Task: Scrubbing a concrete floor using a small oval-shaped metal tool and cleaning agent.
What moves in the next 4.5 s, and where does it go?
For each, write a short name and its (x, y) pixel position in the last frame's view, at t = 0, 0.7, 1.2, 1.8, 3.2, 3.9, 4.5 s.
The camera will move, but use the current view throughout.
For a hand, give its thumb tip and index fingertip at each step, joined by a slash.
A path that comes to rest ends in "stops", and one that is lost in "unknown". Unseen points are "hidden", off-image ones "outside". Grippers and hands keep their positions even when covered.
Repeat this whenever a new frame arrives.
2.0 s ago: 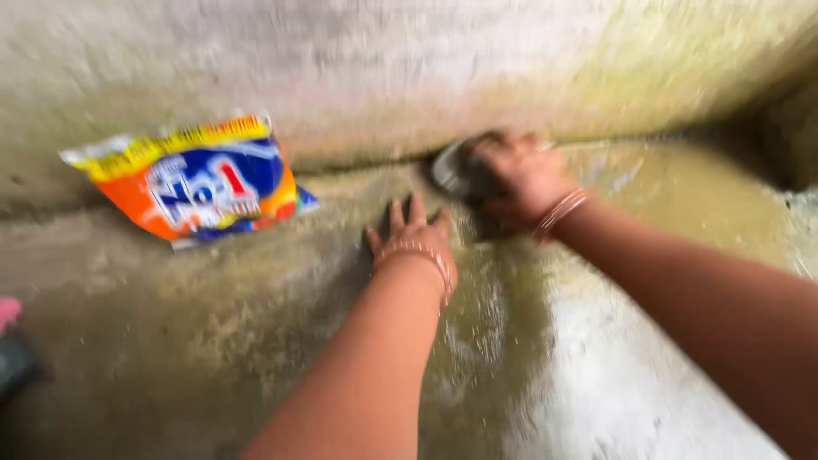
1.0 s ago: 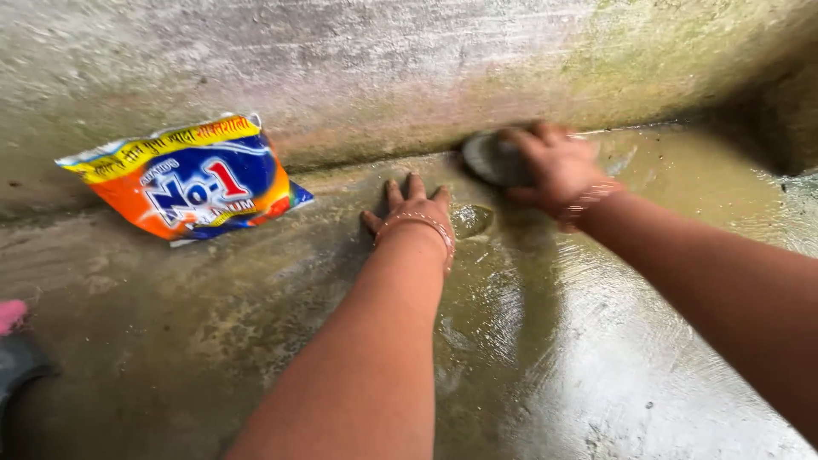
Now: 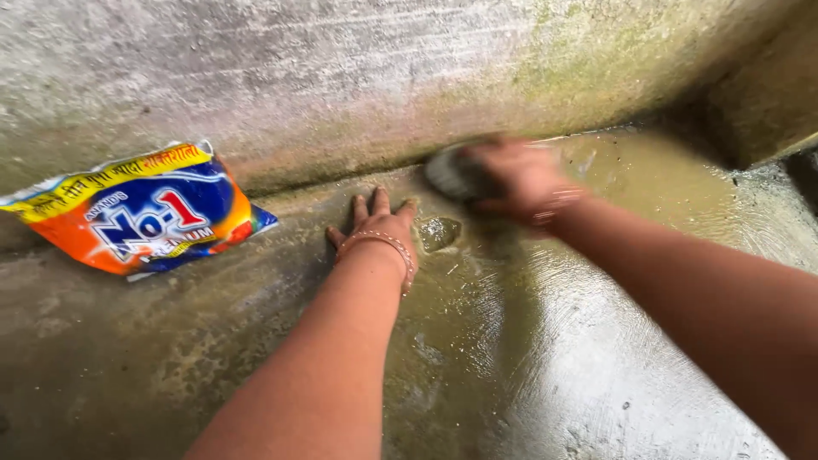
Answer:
oval metal scrub brush: (468, 171) (504, 159) (476, 168) (550, 155) (474, 173) (554, 163) (479, 193)
left hand: (397, 287)/(408, 200) (396, 280)/(410, 195) (392, 280)/(406, 200) (393, 270)/(394, 194) (408, 276)/(402, 196) (416, 273)/(406, 191) (415, 272)/(406, 189)
right hand: (486, 206)/(475, 143) (501, 208)/(490, 147) (480, 207)/(477, 146) (530, 190)/(539, 137) (478, 204)/(476, 152) (531, 187)/(549, 142) (483, 223)/(484, 173)

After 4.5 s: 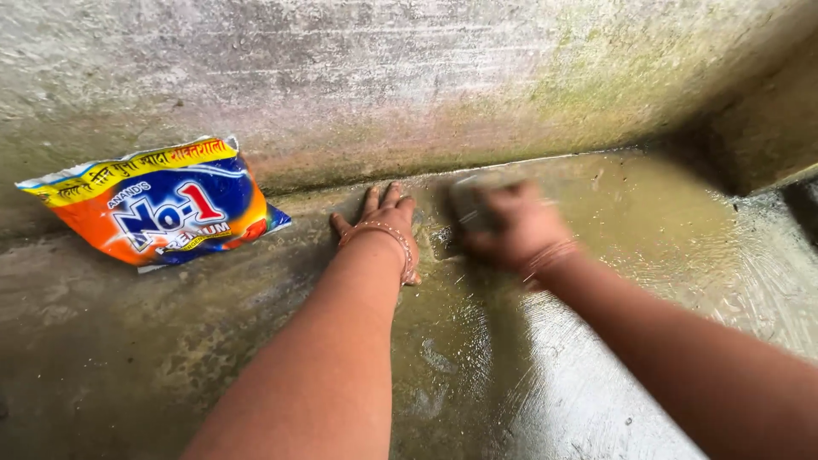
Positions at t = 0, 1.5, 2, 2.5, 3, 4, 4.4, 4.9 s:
oval metal scrub brush: (482, 204) (542, 352) (559, 378) (556, 367) (533, 360) (502, 307) (521, 216) (567, 238)
right hand: (485, 233)/(487, 184) (558, 369)/(523, 310) (565, 394)/(537, 341) (568, 378)/(546, 320) (552, 384)/(520, 324) (521, 327)/(494, 280) (524, 259)/(528, 214) (559, 277)/(566, 241)

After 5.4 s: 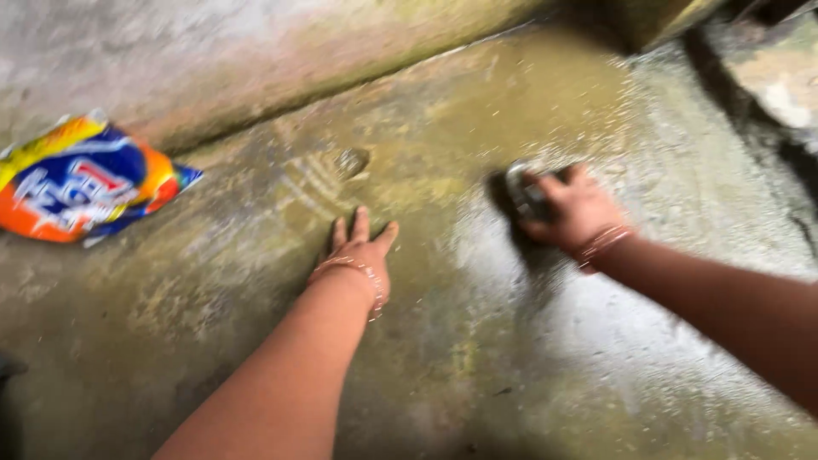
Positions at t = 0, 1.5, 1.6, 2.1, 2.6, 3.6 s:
oval metal scrub brush: (533, 193) (436, 351) (491, 248) (486, 189) (538, 170) (582, 223)
left hand: (372, 304)/(396, 219) (407, 208)/(469, 162) (405, 206)/(468, 162) (399, 171)/(445, 152) (397, 169)/(444, 149) (409, 163)/(450, 142)
right hand: (524, 230)/(524, 175) (463, 369)/(441, 327) (503, 288)/(495, 263) (487, 242)/(488, 215) (512, 211)/(528, 174) (566, 252)/(575, 220)

